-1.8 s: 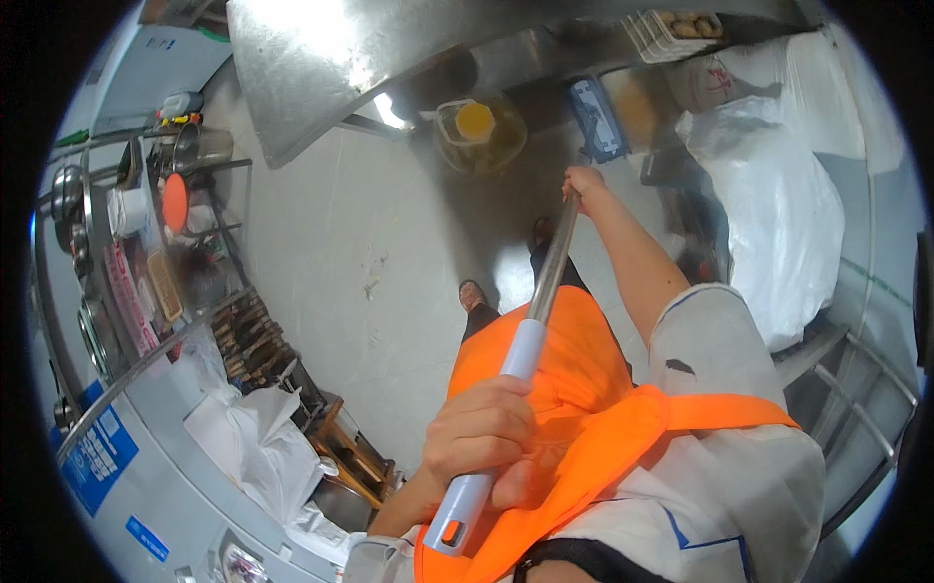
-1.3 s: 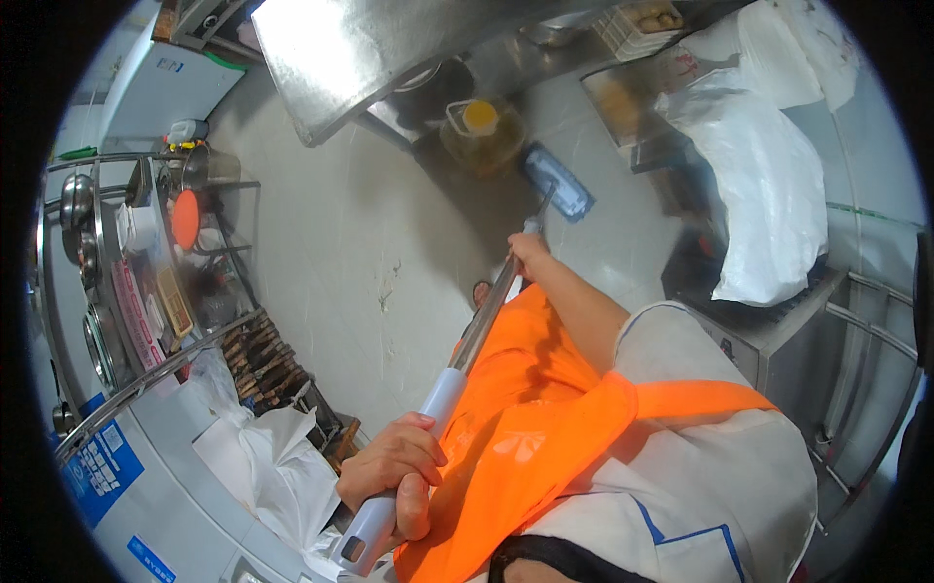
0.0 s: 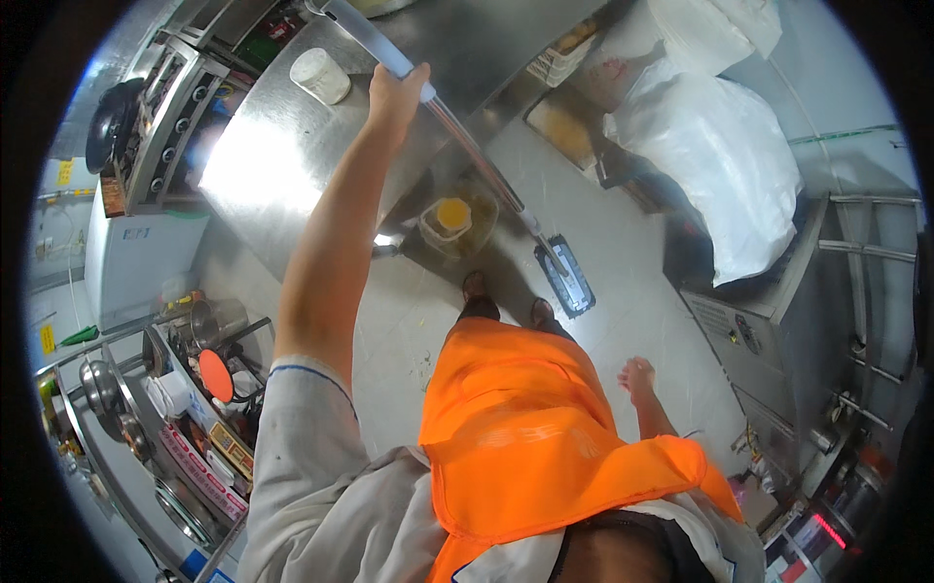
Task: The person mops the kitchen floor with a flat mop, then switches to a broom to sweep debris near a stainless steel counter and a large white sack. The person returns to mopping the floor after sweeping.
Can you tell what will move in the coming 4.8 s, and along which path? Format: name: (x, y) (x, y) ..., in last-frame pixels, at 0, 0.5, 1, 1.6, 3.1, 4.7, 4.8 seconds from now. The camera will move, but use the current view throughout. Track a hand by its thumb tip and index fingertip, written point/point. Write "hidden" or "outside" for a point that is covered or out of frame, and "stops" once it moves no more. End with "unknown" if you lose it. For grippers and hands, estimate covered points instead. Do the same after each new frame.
left hand: (424, 65)/(410, 70) (420, 144)/(379, 138) (383, 430)/(362, 424) (322, 431)/(322, 429) (191, 92)/(195, 79) (256, 2)/outside (259, 2)/outside
right hand: (626, 359)/(629, 356) (592, 383)/(595, 377) (576, 342)/(577, 340) (396, 345)/(401, 332) (270, 123)/(283, 121) (484, 6)/(480, 8) (467, 8)/(464, 8)

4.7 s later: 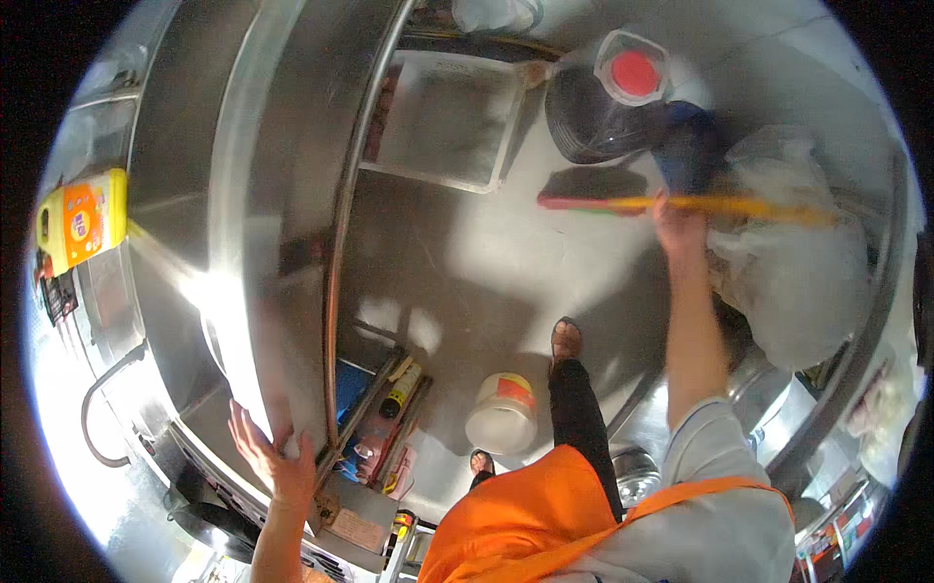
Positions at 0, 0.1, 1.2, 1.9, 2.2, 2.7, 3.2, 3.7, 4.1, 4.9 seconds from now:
red and green broom with yellow handle: (639, 204) (637, 214) outside outside outside outside outside (768, 572) (806, 491) (832, 445)
left hand: (294, 439)/(239, 413) (296, 435)/(243, 409) (470, 566)/(475, 562) outside outside outside (716, 570)/(714, 564) (737, 550)/(730, 548) (727, 564)/(725, 567) outside/(714, 578)
right hand: (700, 189)/(684, 177) (686, 213)/(673, 201) (493, 527)/(490, 527) outside/(539, 582) outside (558, 578)/(563, 574) outside/(681, 582) (764, 526)/(762, 524) (805, 449)/(802, 450) (833, 415)/(834, 403)

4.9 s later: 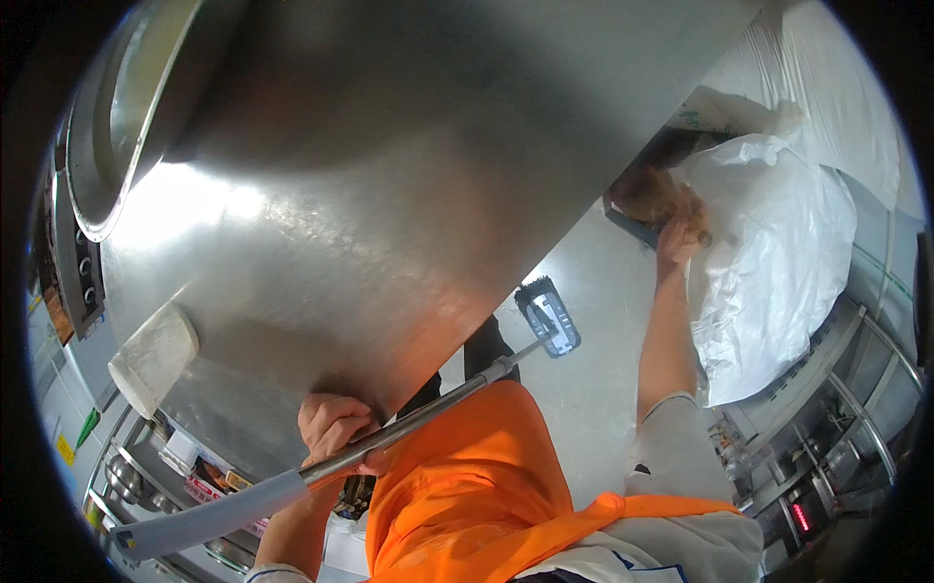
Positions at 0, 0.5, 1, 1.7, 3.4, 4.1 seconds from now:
red and green broom with yellow handle: (676, 201) (689, 182) (639, 241) (638, 230) (613, 212) (613, 222)
left hand: (393, 461)/(362, 422) (382, 458)/(354, 426) (386, 435)/(364, 415) (380, 442)/(358, 416) stops
right hand: (681, 200)/(683, 193) (694, 183)/(691, 181) (682, 250)/(670, 249) (653, 241)/(643, 241) (596, 269)/(598, 265) (611, 266)/(606, 264)

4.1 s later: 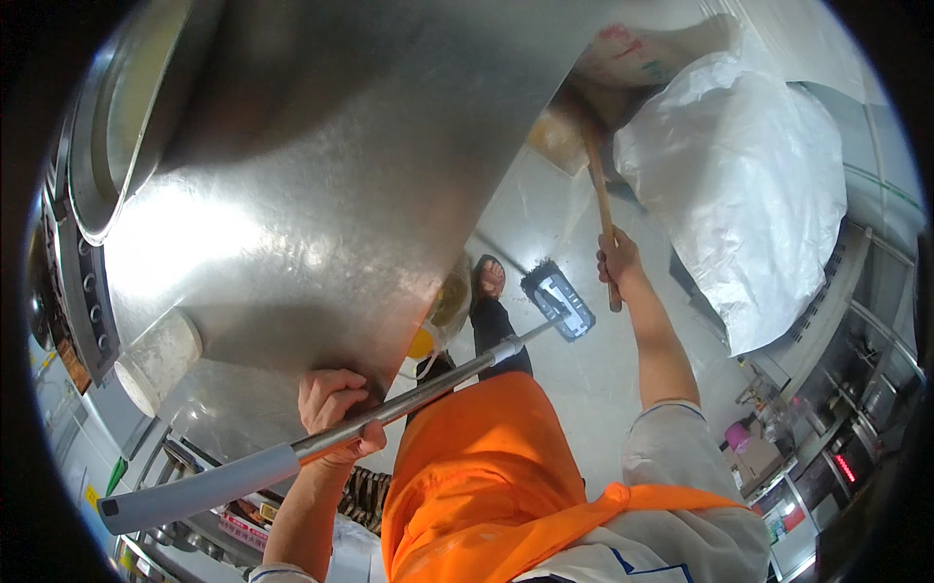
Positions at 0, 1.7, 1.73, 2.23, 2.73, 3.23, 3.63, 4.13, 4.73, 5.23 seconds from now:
red and green broom with yellow handle: (600, 187) (588, 242) (595, 234) (599, 254) (630, 207) (623, 236) (620, 195) (624, 195) (611, 216) (611, 223)
left hand: (384, 419)/(359, 398) (382, 410)/(361, 396) (382, 411)/(361, 396) (384, 409)/(362, 397) (383, 415)/(362, 399) (390, 413)/(367, 398) (385, 425)/(360, 406) (390, 443)/(358, 411) (382, 424)/(358, 406) (381, 420)/(353, 400)
right hand: (606, 230)/(601, 231) (610, 320)/(615, 296) (614, 310)/(619, 287) (612, 327)/(609, 316) (640, 177)/(628, 198) (628, 275)/(614, 276) (624, 188)/(611, 207) (617, 208)/(608, 217) (600, 258)/(589, 274) (596, 276)/(588, 278)

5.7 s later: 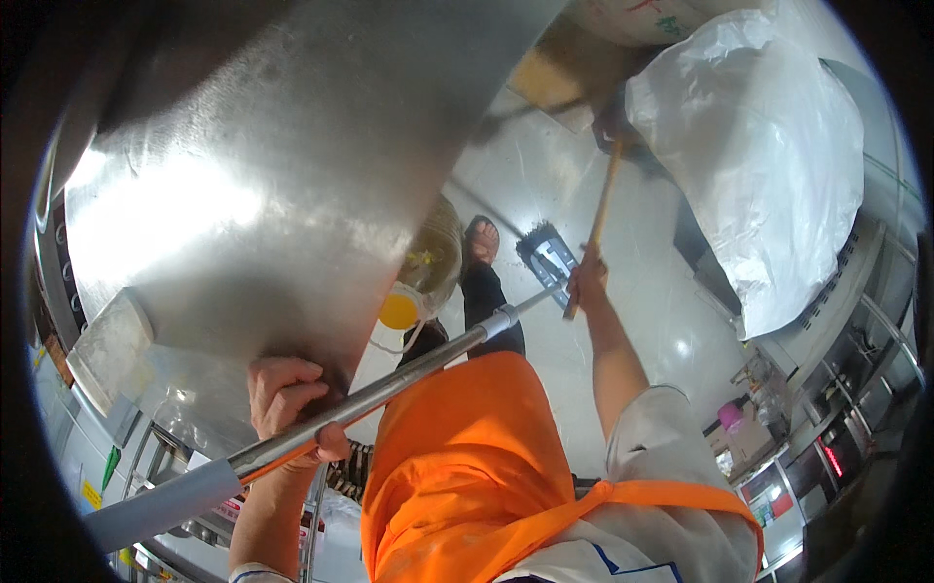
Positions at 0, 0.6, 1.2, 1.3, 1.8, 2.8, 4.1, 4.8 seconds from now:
red and green broom with yellow handle: (606, 192) (606, 178) (593, 192) (607, 205) (598, 218) (541, 195) (604, 177) (607, 217)
left hand: (345, 418)/(318, 393) (350, 428)/(318, 397) (356, 433)/(324, 397) (357, 437)/(326, 398) (356, 414)/(327, 394) (335, 409)/(307, 379) (347, 404)/(326, 390) (355, 418)/(328, 390)
right hand: (589, 253)/(580, 255) (593, 224)/(577, 238) (590, 256)/(575, 273) (604, 266)/(585, 281) (595, 315)/(593, 317) (603, 283)/(595, 254) (588, 224)/(577, 240) (587, 298)/(579, 297)

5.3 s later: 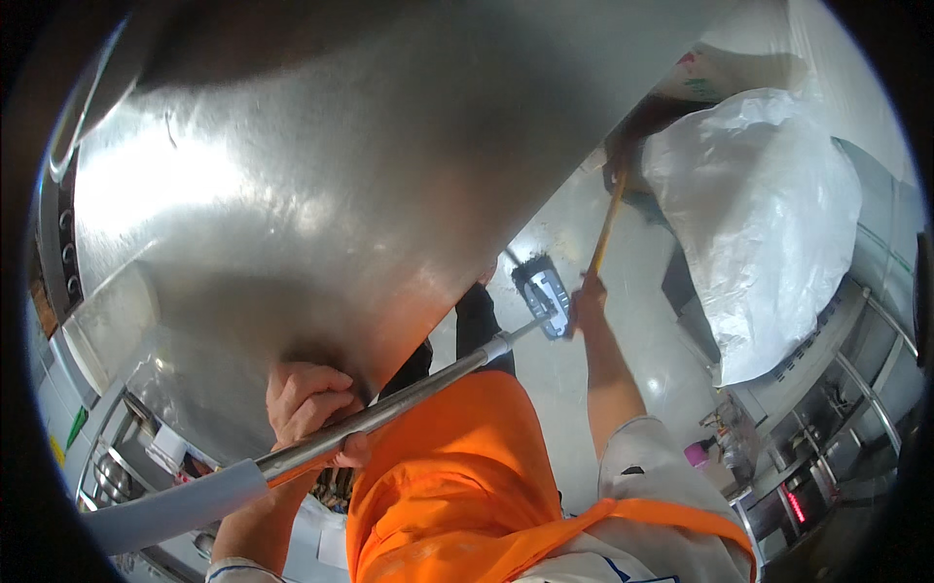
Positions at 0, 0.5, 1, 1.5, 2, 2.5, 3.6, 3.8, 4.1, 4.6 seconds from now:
flat mop with steel pole and pale blue grip: (388, 408) (390, 406) (385, 405) (381, 401) (385, 398) (391, 388) (406, 391) (406, 387) (382, 391) (379, 395)
red and green broom with yellow handle: (609, 222) (637, 198) (618, 196) (611, 182) (561, 220) (537, 158) (506, 139) (496, 201) (533, 249) (569, 205)
left hand: (376, 441)/(343, 401) (362, 427)/(333, 401) (356, 422)/(329, 393) (351, 412)/(326, 385) (351, 414)/(323, 383) (295, 440)/(274, 402) (291, 415)/(267, 390) (302, 425)/(277, 398) (324, 418)/(301, 386) (342, 413)/(318, 380)
right hand: (588, 270)/(583, 272) (629, 247)/(640, 230) (607, 264)/(619, 248) (599, 243)/(611, 227) (583, 313)/(582, 309) (556, 222)/(554, 189) (503, 205)/(515, 182) (516, 276)/(523, 253) (557, 345)/(566, 324) (566, 286)/(573, 279)

